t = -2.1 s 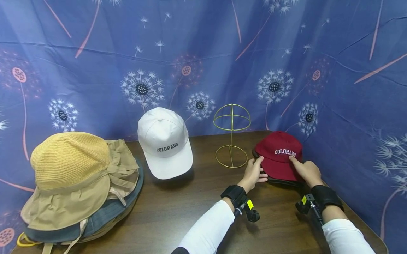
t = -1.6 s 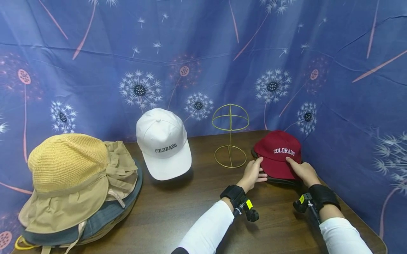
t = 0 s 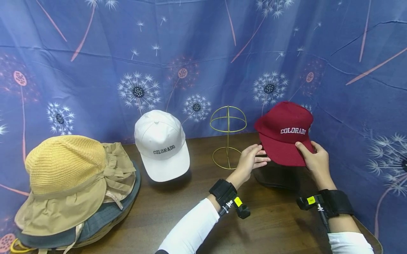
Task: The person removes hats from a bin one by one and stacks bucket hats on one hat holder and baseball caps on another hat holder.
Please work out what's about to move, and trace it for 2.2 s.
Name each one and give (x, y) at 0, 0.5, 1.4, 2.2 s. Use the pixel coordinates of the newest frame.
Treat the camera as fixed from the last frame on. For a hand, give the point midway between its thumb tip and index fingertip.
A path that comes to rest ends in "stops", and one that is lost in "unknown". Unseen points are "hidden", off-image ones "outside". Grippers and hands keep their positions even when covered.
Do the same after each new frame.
red Colorado baseball cap: (286, 132) (282, 135) (257, 141) (225, 133)
left hand: (266, 145) (268, 152) (259, 166) (243, 161)
right hand: (311, 143) (311, 143) (291, 140) (266, 125)

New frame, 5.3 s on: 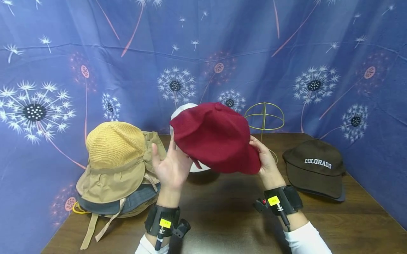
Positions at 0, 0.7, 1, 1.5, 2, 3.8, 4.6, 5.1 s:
red Colorado baseball cap: (215, 138) (210, 135) (207, 135) (205, 138) (208, 144) (194, 181) (189, 145) (190, 122)
left hand: (169, 135) (174, 143) (208, 161) (211, 159) (193, 157) unknown
right hand: (251, 140) (252, 137) (253, 139) (250, 142) (246, 144) (203, 203) (219, 147) (219, 123)

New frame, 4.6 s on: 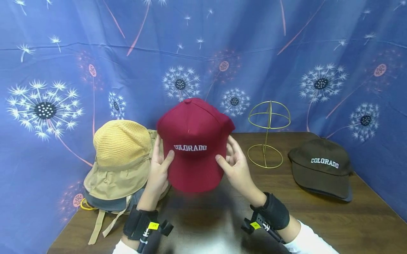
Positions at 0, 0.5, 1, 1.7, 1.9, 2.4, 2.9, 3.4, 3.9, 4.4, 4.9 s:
red Colorado baseball cap: (194, 143) (195, 121) (195, 109) (197, 119) (197, 124) (199, 127) (199, 129) stops
left hand: (169, 141) (174, 123) (176, 111) (182, 123) (185, 129) (186, 132) (185, 134) (186, 135) (188, 140) (186, 139) (176, 141)
right hand: (224, 145) (224, 122) (221, 110) (218, 118) (218, 123) (219, 130) (218, 133) (219, 131) (222, 133) (228, 137) (228, 138)

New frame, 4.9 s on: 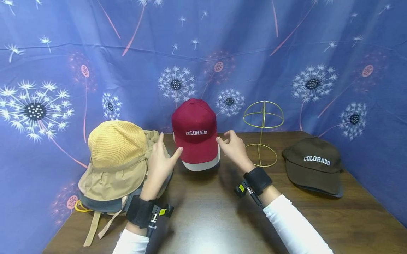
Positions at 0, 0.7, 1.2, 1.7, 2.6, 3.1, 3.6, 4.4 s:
straw bucket hat with khaki brim: (118, 157) (118, 157) (118, 157) (121, 156) (121, 155) (120, 151) (109, 139) (115, 143)
left hand: (172, 140) (80, 159) (71, 177) (72, 181) (88, 187) (74, 178) (58, 169) (66, 173)
right hand: (224, 137) (168, 151) (166, 154) (166, 155) (160, 159) (163, 153) (159, 138) (174, 138)

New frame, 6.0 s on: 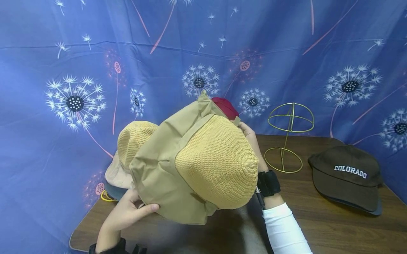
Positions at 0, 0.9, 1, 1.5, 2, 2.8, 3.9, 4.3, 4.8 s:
straw bucket hat with khaki brim: (197, 161) (179, 126) (180, 124) (184, 124) (184, 136) (185, 128) (291, 101) (317, 97) (302, 118)
left hand: (161, 200) (115, 139) (114, 141) (135, 146) (125, 142) (126, 142) (230, 105) (259, 99) (255, 118)
right hand: (235, 127) (241, 130) (241, 129) (250, 127) (254, 121) (261, 117) (369, 87) (390, 88) (360, 117)

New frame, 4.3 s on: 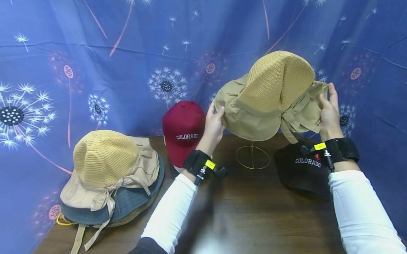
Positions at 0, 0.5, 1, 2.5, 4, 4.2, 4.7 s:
straw bucket hat with khaki brim: (275, 97) (266, 117) (258, 132) (261, 134) stops
dark brown Colorado baseball cap: (303, 167) (303, 167) (303, 167) (303, 167) (320, 172) (318, 174) (322, 177)
left hand: (223, 100) (223, 120) (224, 138) (225, 142) (96, 184) (81, 184) (61, 188)
right hand: (333, 87) (313, 114) (301, 134) (318, 143) (327, 165) (320, 151) (215, 135)

